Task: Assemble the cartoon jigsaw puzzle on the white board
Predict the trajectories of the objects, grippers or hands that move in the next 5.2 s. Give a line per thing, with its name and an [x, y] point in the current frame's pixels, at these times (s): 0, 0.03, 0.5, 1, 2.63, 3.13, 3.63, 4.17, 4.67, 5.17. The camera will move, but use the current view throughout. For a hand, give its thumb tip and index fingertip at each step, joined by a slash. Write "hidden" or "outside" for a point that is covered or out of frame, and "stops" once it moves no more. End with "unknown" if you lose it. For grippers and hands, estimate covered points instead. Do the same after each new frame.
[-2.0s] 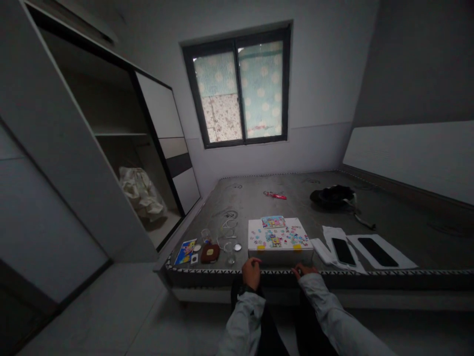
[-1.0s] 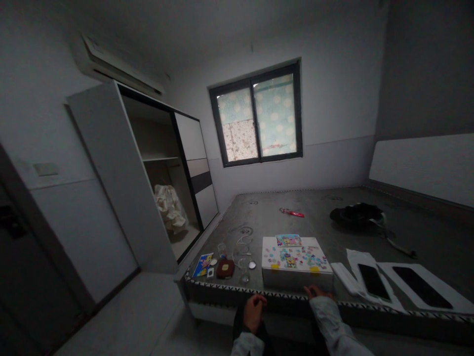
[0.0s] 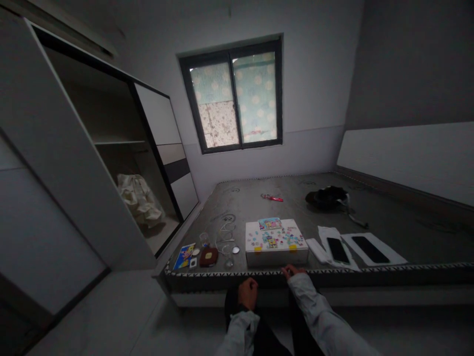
right hand: [282, 269]/[285, 274] [282, 268]/[285, 273] [272, 267]/[275, 272] [265, 274]/[268, 278] [284, 267]/[287, 273] [283, 268]/[287, 274] [282, 265]/[287, 271] [277, 248]/[277, 246] [274, 250]/[274, 245] [277, 246]/[278, 241]

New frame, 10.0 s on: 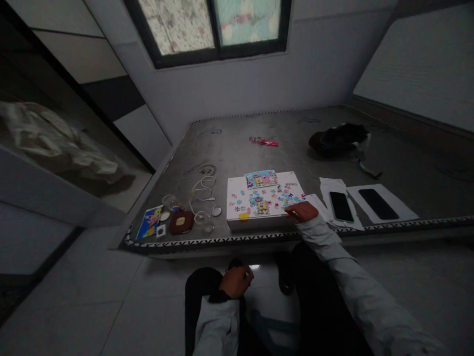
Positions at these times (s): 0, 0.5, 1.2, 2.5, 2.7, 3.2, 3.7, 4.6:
small blue jigsaw piece: [286, 212] [281, 213] [278, 212] [275, 208] [275, 209] [272, 206] [258, 192] [253, 196]
left hand: [250, 276]/[254, 279] [247, 276]/[251, 279] [256, 273]/[257, 277] [264, 275]/[260, 272] [266, 273]/[261, 273] [265, 255]/[268, 258] [248, 192]/[245, 196] [255, 201]/[250, 201]
right hand: [288, 210]/[286, 211] [286, 212]/[281, 212] [279, 212]/[282, 208] [275, 209]/[274, 207] [275, 210]/[275, 209] [274, 207]/[273, 206] [257, 191]/[259, 191] [256, 194]/[255, 196]

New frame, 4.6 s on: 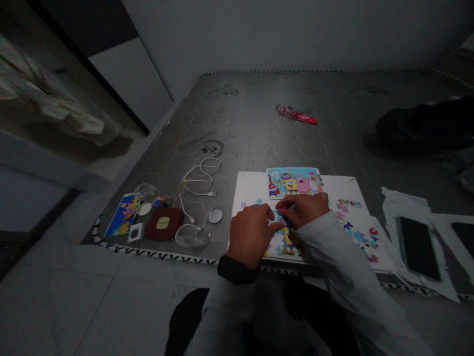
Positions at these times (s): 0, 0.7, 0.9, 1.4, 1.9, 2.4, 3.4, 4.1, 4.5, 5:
left hand: [281, 223]/[272, 220] [280, 229]/[280, 217] [277, 231]/[279, 220] [275, 229]/[279, 220] [244, 214]/[243, 212] [237, 223]/[237, 217] [247, 229]/[247, 223] [260, 211]/[259, 205] [261, 220]/[259, 212] [261, 222]/[261, 214]
right hand: [282, 207]/[279, 209] [286, 202]/[287, 203] [284, 203]/[289, 206] [289, 212]/[294, 212] [303, 219]/[310, 217] [309, 225]/[317, 226] [308, 232]/[313, 230] [292, 234]/[296, 229] [292, 231]/[294, 225] [287, 231]/[289, 228]

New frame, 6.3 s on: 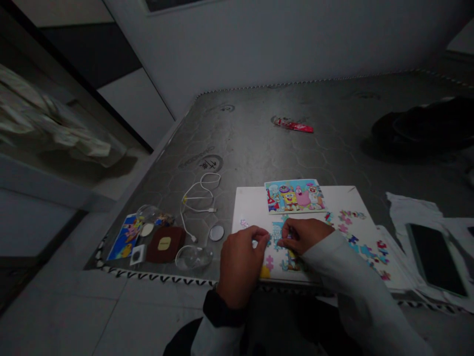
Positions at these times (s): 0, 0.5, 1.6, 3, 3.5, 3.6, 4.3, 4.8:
light blue jigsaw piece: [255, 243] [256, 240] [255, 241] [281, 251] [283, 250] [283, 250] [284, 252] [278, 254]
left hand: [265, 236]/[268, 236] [266, 234]/[268, 234] [265, 234]/[265, 235] [279, 248]/[279, 249] [281, 252]/[282, 254] [282, 252]/[282, 254] [279, 253]/[281, 255] [273, 253]/[274, 256]
right hand: [281, 242]/[287, 239] [280, 244]/[285, 240] [280, 244]/[286, 241] [290, 245]/[291, 247] [293, 246]/[295, 242] [292, 247]/[294, 243] [294, 245]/[292, 243] [292, 253]/[292, 247]

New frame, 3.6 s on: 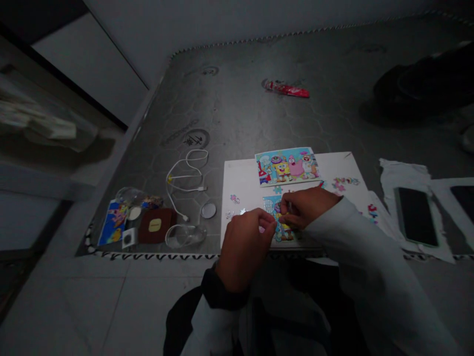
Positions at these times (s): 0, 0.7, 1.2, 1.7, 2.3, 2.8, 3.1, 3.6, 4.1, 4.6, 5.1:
left hand: [274, 223]/[274, 226] [271, 224]/[272, 227] [265, 225]/[266, 228] [267, 213]/[267, 214] [274, 224]/[274, 219] [270, 226]/[275, 218] [269, 226]/[273, 221] [273, 226]/[272, 223] [275, 223]/[273, 226] [275, 225]/[270, 224] [263, 220]/[258, 223]
right hand: [284, 218]/[286, 214] [286, 216]/[284, 214] [284, 223]/[284, 218] [277, 223]/[278, 222] [279, 212]/[277, 217] [290, 212]/[289, 213] [285, 231]/[288, 225] stops

